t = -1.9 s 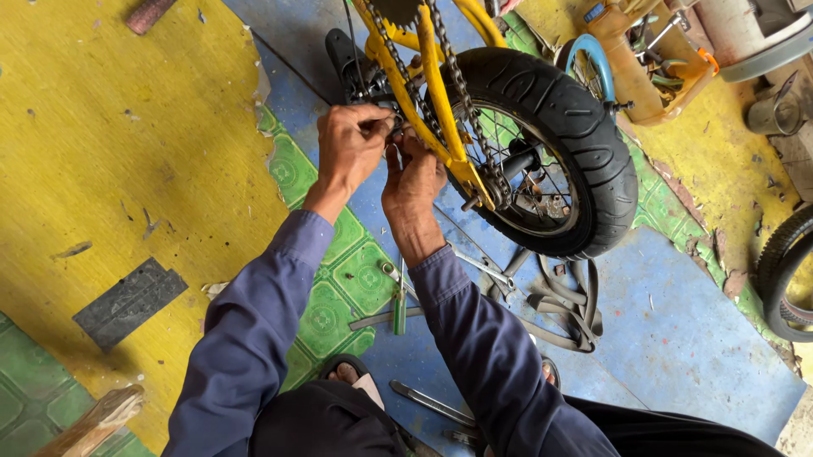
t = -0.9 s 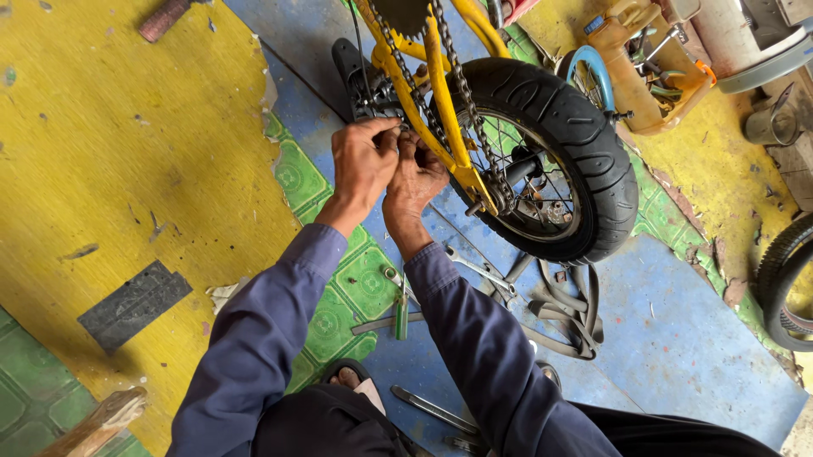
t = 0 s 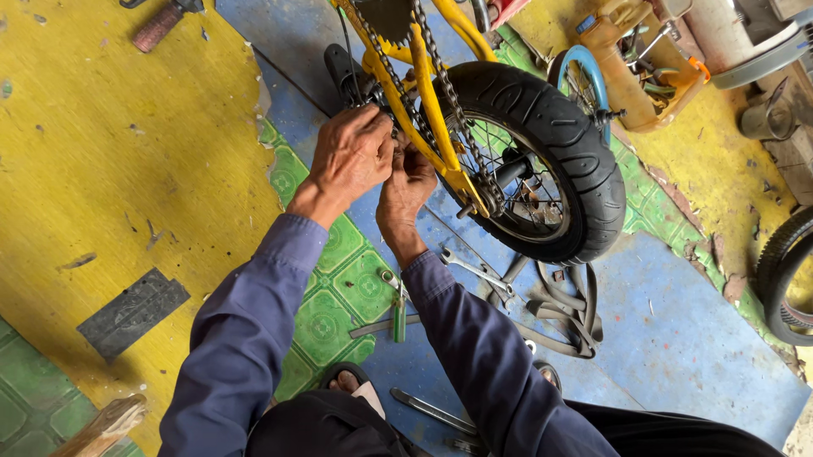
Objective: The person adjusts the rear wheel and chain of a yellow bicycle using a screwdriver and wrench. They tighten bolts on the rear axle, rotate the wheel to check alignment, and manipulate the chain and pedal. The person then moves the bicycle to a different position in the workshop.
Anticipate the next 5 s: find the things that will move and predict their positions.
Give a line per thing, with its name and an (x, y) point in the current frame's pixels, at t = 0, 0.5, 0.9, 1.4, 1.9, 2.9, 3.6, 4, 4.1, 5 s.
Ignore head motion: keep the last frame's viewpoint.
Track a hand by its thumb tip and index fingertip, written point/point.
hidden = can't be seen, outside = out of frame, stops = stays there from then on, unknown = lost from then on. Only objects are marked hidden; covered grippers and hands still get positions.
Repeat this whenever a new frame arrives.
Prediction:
green-handled screwdriver: (399, 310) (399, 310) (399, 310) (399, 310) (399, 310) (408, 313) (381, 289) (364, 253) (363, 250) (356, 212)
left hand: (383, 134)/(379, 134) (383, 130)/(393, 121) (368, 146)/(379, 125) (393, 159)/(402, 137) (446, 165)/(455, 163) (440, 158)/(446, 164) (431, 148)/(438, 157) (433, 154)/(441, 150) (435, 154)/(443, 150) (425, 154)/(439, 141)
right hand: (398, 143)/(398, 138) (401, 150)/(401, 138) (410, 176)/(408, 167) (423, 213)/(417, 206) (423, 253)/(422, 250) (401, 281)/(410, 283) (405, 246)/(392, 256) (401, 206)/(388, 210) (401, 205)/(388, 208) (397, 192)/(386, 187)

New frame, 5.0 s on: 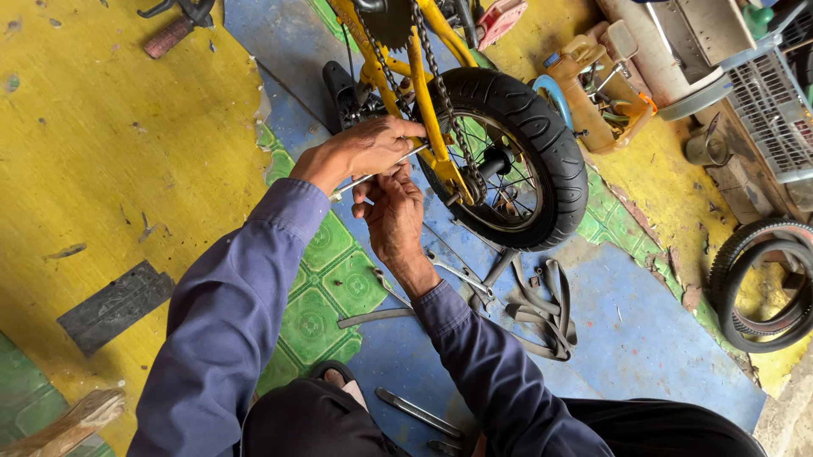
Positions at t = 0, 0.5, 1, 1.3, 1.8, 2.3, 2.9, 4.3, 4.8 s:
green-handled screwdriver: (349, 188) (348, 193) (350, 202) (352, 202) (352, 205) (351, 203) (356, 198) (358, 198) (350, 198)
left hand: (411, 143)/(424, 135) (354, 203)/(332, 190) (351, 211)/(336, 199) (352, 212)/(339, 202) (354, 213)/(340, 204) (357, 202)/(350, 220) (357, 207)/(338, 202) (352, 213)/(327, 206) (349, 210)/(326, 205)
right hand: (386, 174)/(376, 169) (391, 170)/(378, 167) (466, 159)/(490, 117) (457, 159)/(465, 127) (449, 157)/(452, 135) (448, 158)/(451, 134) (449, 159)/(454, 136) (447, 159)/(457, 138) (450, 164)/(457, 148)

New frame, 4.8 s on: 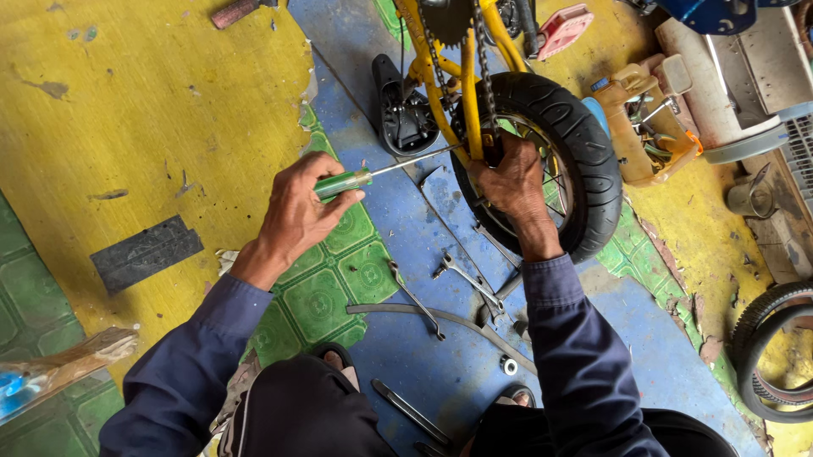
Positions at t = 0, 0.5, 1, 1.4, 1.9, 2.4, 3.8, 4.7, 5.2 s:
green-handled screwdriver: (366, 176) (367, 185) (366, 184) (366, 185) (365, 185) (366, 185) (368, 188) (367, 192) (370, 194)
left hand: (363, 188)/(341, 181) (365, 195)/(340, 189) (360, 195)/(337, 195) (364, 199)/(342, 188) (363, 194)/(341, 193) (364, 195)/(343, 195) (366, 202)/(343, 197) (366, 198)/(348, 206) (368, 201)/(349, 199)
right hand: (471, 163)/(481, 149) (470, 165)/(481, 150) (471, 164)/(482, 152) (470, 163)/(479, 148) (469, 165)/(481, 152) (469, 164)/(480, 148) (467, 161)/(494, 117) (483, 166)/(496, 138) (472, 165)/(480, 147)

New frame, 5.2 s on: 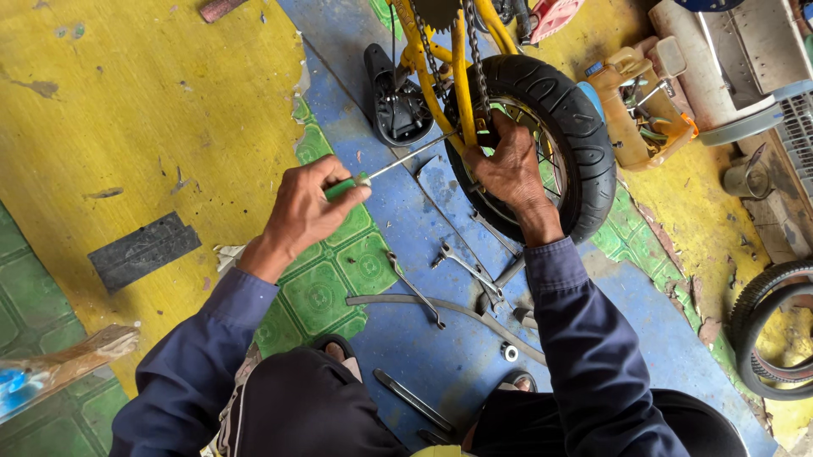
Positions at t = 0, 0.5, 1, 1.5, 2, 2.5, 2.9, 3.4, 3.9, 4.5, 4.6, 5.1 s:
green-handled screwdriver: (366, 179) (365, 176) (363, 172) (363, 175) (363, 178) (366, 182) (365, 181) (364, 174) (360, 173) (358, 175) (359, 176) (349, 176)
left hand: (364, 186)/(345, 185) (363, 185)/(344, 180) (359, 177)/(345, 186) (359, 176)/(348, 190) (356, 170)/(342, 200) (367, 173)/(350, 194) (364, 170)/(353, 196) (362, 184)/(349, 186) (363, 181)/(350, 182) (354, 168)/(344, 194) (355, 168)/(344, 196) (341, 171)/(340, 199)
right hand: (467, 148)/(475, 130) (469, 149)/(478, 117) (468, 148)/(478, 115) (469, 149)/(478, 117) (469, 149)/(479, 117) (464, 144)/(476, 111) (463, 148)/(461, 119) (441, 125)/(445, 108) (455, 139)/(449, 113) (451, 137)/(443, 103) (451, 140)/(445, 109) (440, 122)/(442, 107)

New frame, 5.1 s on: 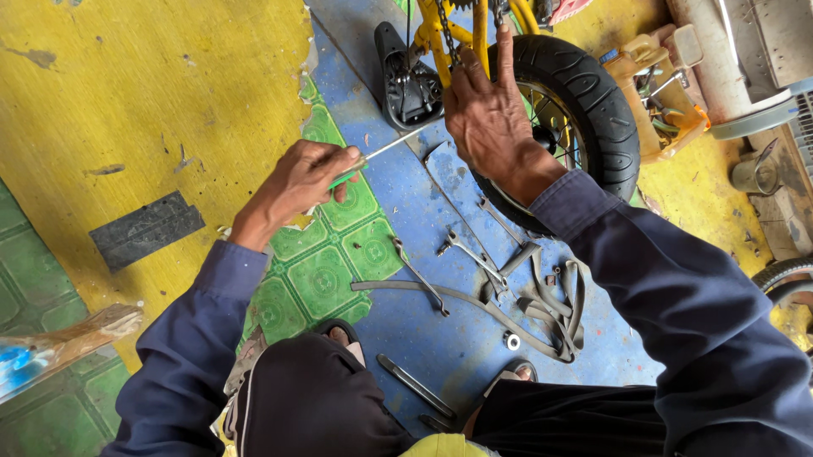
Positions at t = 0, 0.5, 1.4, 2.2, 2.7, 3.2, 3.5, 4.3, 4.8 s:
green-handled screwdriver: (363, 160) (314, 204) (347, 229) (355, 229) (343, 224) (335, 224) stops
small dark bolt: (357, 245) (357, 245) (361, 243) (377, 248) (371, 248) stops
left hand: (356, 154)/(353, 184) (303, 205)/(305, 222) (355, 245)/(345, 238) (373, 245)/(362, 237) (367, 242)/(354, 236) (364, 244)/(349, 239) stops
right hand: (457, 106)/(461, 91) (371, 243)/(364, 235) (393, 244)/(386, 240) (380, 244)/(377, 239) (377, 244)/(374, 242) (376, 244)/(375, 246) (373, 247)/(370, 250) stops

